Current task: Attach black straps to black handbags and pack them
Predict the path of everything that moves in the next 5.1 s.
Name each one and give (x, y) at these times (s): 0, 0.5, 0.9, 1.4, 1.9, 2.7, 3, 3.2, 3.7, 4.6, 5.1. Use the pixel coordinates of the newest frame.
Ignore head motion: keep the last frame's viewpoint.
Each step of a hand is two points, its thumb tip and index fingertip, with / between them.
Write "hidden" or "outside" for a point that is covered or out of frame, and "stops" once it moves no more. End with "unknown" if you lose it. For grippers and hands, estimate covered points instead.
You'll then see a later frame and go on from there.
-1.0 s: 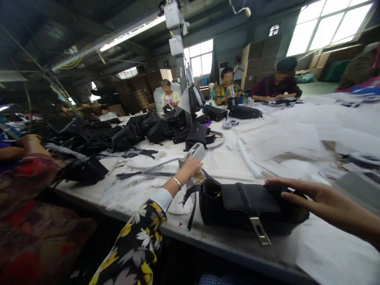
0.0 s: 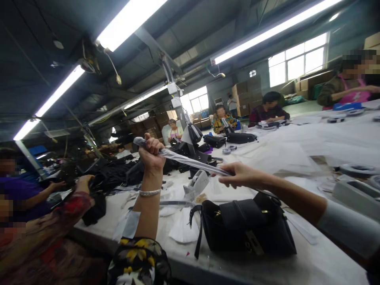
black strap with plastic sleeve: (184, 159) (206, 201) (216, 201) (214, 198) (217, 199) (219, 194) (215, 196) (215, 195) (208, 196) (206, 199) (210, 203)
left hand: (146, 136)/(148, 136) (184, 190)/(182, 196) (244, 205)/(243, 209) (221, 206)/(219, 206) (243, 203)/(233, 211) (233, 211)/(245, 210) (233, 215)/(247, 210) (232, 216)/(247, 207) (227, 220)/(225, 217) (235, 238)/(229, 228) (250, 223)/(243, 223)
right hand: (219, 183)/(214, 180) (257, 198)/(256, 202) (255, 204)/(248, 202) (303, 204)/(300, 205) (287, 193)/(280, 192) (304, 233)/(294, 226) (301, 232)/(290, 220) (302, 232)/(293, 221) (304, 233)/(297, 226) (304, 226)/(300, 218) (288, 220)/(282, 212)

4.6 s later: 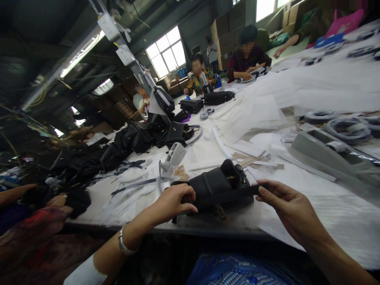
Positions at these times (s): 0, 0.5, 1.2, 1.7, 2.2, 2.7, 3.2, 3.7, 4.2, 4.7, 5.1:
black handbag: (214, 190) (214, 190) (214, 190) (211, 197) (206, 201) (206, 199) (207, 200) (205, 202) (203, 203) stops
black strap with plastic sleeve: (160, 188) (157, 200) (187, 205) (181, 201) (179, 201) (180, 198) (182, 202) (183, 203) (183, 207) (183, 207) (179, 212)
left hand: (198, 212)/(194, 203) (206, 203)/(200, 204) (231, 169)/(228, 176) (233, 172)/(218, 180) (227, 179)/(217, 180) (227, 177)/(214, 179) (227, 179)/(215, 181) (230, 184)/(217, 187) (230, 186)/(215, 191) (228, 185)/(216, 191) (223, 187)/(215, 193)
right hand: (259, 190)/(257, 181) (243, 193)/(241, 182) (242, 178)/(234, 165) (231, 180)/(233, 174) (225, 188)/(228, 179) (224, 187)/(227, 178) (226, 188)/(228, 179) (224, 190)/(228, 182) (223, 194)/(226, 186) (223, 192)/(227, 186) (224, 192)/(231, 189)

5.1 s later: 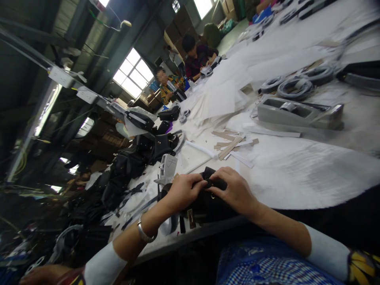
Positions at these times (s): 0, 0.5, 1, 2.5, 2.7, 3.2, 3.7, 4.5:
black strap with plastic sleeve: (170, 222) (155, 209) (145, 212) (168, 218) (169, 227) (178, 218) (179, 221) (187, 214)
left hand: (205, 182)/(200, 190) (213, 196)/(212, 183) (215, 198)/(212, 188) (211, 198)/(206, 187) (212, 194)/(206, 190) (217, 192)/(210, 194) unknown
right hand: (209, 186)/(212, 181) (213, 187)/(214, 189) (214, 192)/(215, 191) (229, 192)/(225, 182) (217, 195)/(218, 191) (218, 192)/(220, 190) (219, 192)/(223, 192) (218, 192)/(223, 189)

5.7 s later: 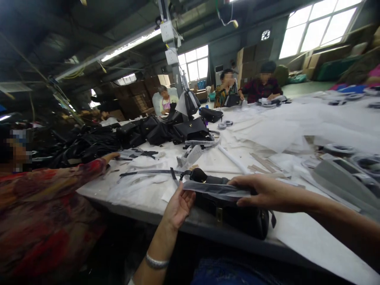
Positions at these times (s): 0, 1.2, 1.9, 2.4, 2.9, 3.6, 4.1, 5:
black strap with plastic sleeve: (205, 188) (193, 173) (286, 140) (269, 189) (281, 155) (291, 142) (305, 150) (303, 150)
left hand: (183, 183)/(188, 183) (161, 100)/(169, 102) (308, 175)/(310, 154) (179, 183)/(183, 184) (168, 163)/(165, 159) (196, 160)/(192, 154) (194, 159)/(192, 150) (189, 155)/(191, 150)
right hand: (239, 207)/(229, 196) (239, 114)/(216, 124) unknown

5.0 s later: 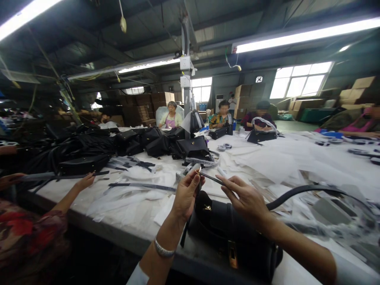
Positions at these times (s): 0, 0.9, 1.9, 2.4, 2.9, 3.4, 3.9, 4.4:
black strap with plastic sleeve: (318, 188) (287, 170) (292, 182) (279, 154) (247, 173) (251, 174) (253, 171) (248, 191)
left hand: (200, 175)/(200, 170) (222, 187)/(218, 179) (231, 189)/(230, 179) (233, 192)/(230, 183) (234, 193)/(233, 183) (232, 187)/(235, 181) (235, 191)/(232, 177) (232, 190)/(231, 187)
right hand: (223, 187)/(217, 175) (204, 170)/(197, 170) (243, 181)/(233, 167) (259, 164)/(248, 161) (251, 172)/(243, 168) (244, 172)/(236, 174) (233, 186)/(228, 184) (247, 157)/(243, 157)

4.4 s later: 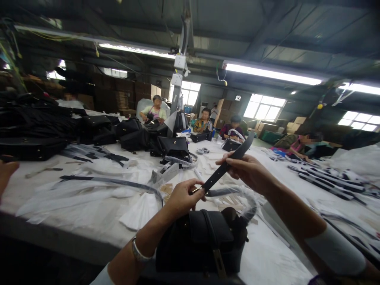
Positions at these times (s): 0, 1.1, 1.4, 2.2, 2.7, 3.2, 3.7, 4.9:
black strap with plastic sleeve: (223, 190) (210, 200) (206, 208) (193, 196) (190, 197) (200, 200) (192, 210) (182, 213)
left hand: (208, 189)/(208, 186) (194, 201)/(188, 189) (196, 204)/(191, 192) (114, 224)/(109, 220) (135, 184)/(129, 177) (176, 221)/(173, 205) (181, 222)/(180, 213) (177, 219)/(173, 203)
right hand: (227, 159)/(223, 160) (210, 188)/(212, 192) (197, 198)/(194, 192) (193, 199)/(192, 195) (169, 190)/(161, 165) (173, 189)/(181, 196) (189, 208)/(196, 219) (178, 220)/(178, 209)

